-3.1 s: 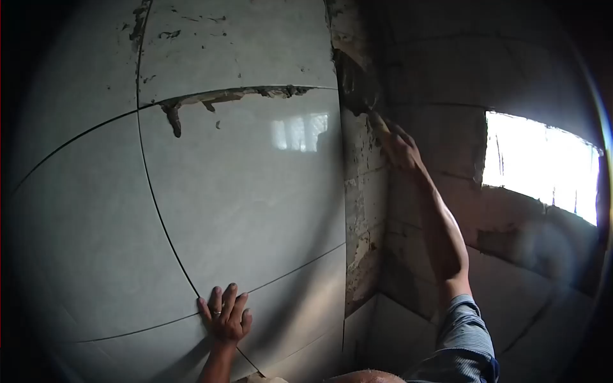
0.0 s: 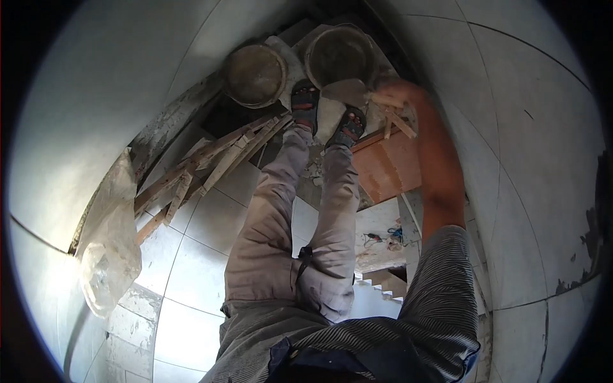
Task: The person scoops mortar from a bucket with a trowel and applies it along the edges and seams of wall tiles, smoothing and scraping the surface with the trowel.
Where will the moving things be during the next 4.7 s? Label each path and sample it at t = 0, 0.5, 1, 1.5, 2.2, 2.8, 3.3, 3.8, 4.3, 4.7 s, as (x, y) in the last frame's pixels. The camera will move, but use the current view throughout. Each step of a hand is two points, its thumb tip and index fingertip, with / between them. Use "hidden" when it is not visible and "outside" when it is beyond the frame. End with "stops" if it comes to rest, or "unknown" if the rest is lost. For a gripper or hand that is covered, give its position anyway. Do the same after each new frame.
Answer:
pointed trowel with wooden handle: (360, 95) (450, 359) hidden hidden hidden hidden hidden hidden hidden hidden
right hand: (381, 101)/(382, 102) (493, 372)/(487, 333) unknown

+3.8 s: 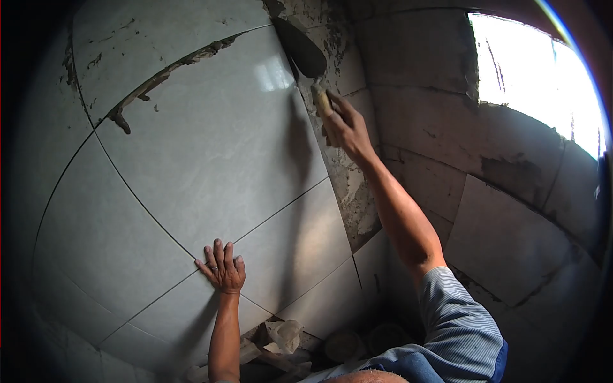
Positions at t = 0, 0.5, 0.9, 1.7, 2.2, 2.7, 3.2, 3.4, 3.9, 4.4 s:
pointed trowel with wooden handle: (313, 70) (325, 27) (331, 90) (373, 177) (353, 160) (346, 71) (318, 56) (327, 40) (324, 37) (310, 38)
right hand: (326, 111)/(326, 95) (339, 55)/(339, 44) (353, 128)/(348, 111) (388, 214)/(384, 199) (379, 189)/(366, 178) (358, 109)/(348, 95) (334, 96)/(324, 81) (336, 73)/(333, 61) (348, 69)/(336, 60) (340, 67)/(328, 56)

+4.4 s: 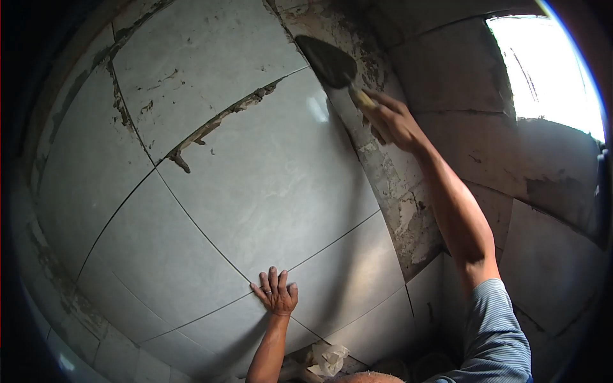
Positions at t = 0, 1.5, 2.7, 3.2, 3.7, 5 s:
pointed trowel with wooden handle: (344, 79) (367, 99) (436, 368) hidden hidden (320, 83)
left hand: (292, 283)/(282, 271) (292, 284)/(282, 272) (282, 270)/(267, 259) unknown
right hand: (376, 105)/(365, 93) (401, 134)/(389, 119) (435, 376)/(437, 376) unknown

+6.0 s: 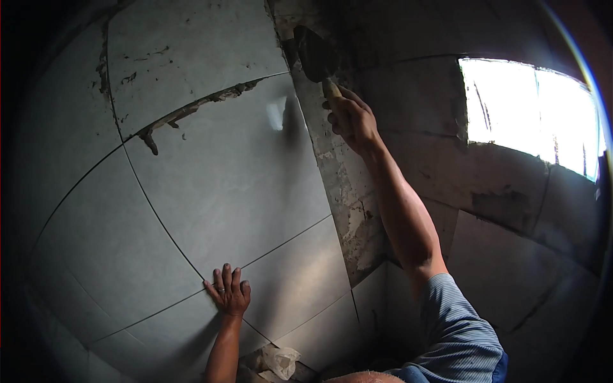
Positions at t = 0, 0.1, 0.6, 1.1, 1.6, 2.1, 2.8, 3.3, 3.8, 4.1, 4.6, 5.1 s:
pointed trowel with wooden handle: (323, 74) (315, 67) (319, 84) (272, 128) (180, 177) (187, 197) (148, 216) (203, 189) (179, 220) (226, 127) (159, 107) (130, 131)
right hand: (343, 101)/(330, 88) (329, 93)/(324, 82) (348, 120)/(332, 104) (293, 166)/(283, 150) (202, 212)/(200, 193) (207, 240)/(200, 220) (176, 247)/(171, 230) (231, 223)/(219, 206) (215, 250)/(201, 234) (264, 176)/(253, 143) (216, 114)/(188, 103) (182, 114)/(177, 104)

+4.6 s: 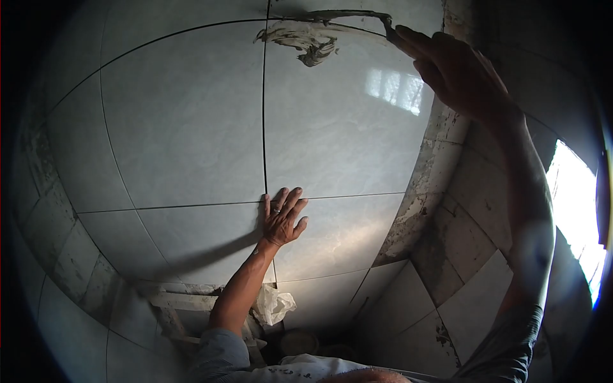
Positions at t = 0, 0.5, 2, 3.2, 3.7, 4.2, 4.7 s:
pointed trowel with wooden handle: (372, 15) (354, 12) (434, 321) (496, 288) (492, 292) (509, 289) (521, 302)
left hand: (306, 219)/(305, 199) (305, 219)/(304, 201) (343, 284)/(341, 279) (372, 344)/(374, 338) (355, 342)/(354, 337) (332, 327)/(330, 326) (344, 318)/(344, 317)
right hand: (425, 62)/(402, 34) (435, 48)/(413, 31) (431, 345)/(430, 335) (486, 314)/(495, 302) (486, 318)/(494, 304) (503, 317)/(512, 301) (517, 327)/(524, 313)

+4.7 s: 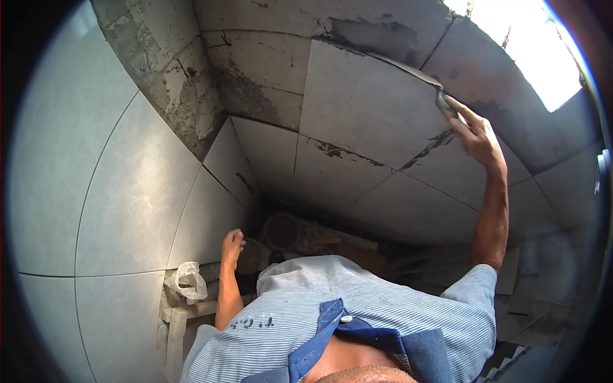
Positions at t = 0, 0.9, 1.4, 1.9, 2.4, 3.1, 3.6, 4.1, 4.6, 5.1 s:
pointed trowel with wooden handle: (430, 82) (368, 208) (306, 236) (286, 236) (295, 231) (353, 149) (390, 76) (401, 91) (412, 103) (400, 100)
left hand: (239, 233)/(240, 229) (248, 286)/(249, 288) (262, 267)/(263, 270) (261, 327)/(263, 332) (256, 313)/(258, 317) (196, 201)/(196, 195) (62, 144)/(58, 130) (64, 142)/(64, 130) (66, 141)/(67, 130) (70, 139)/(71, 130)
right hand: (450, 118)/(445, 95) (375, 228)/(377, 223) (313, 240)/(311, 236) (290, 240)/(290, 239) (303, 229)/(302, 229) (370, 185)/(362, 172) (407, 108)/(409, 93) (416, 128)/(419, 109) (423, 134)/(425, 118) (414, 138)/(415, 120)

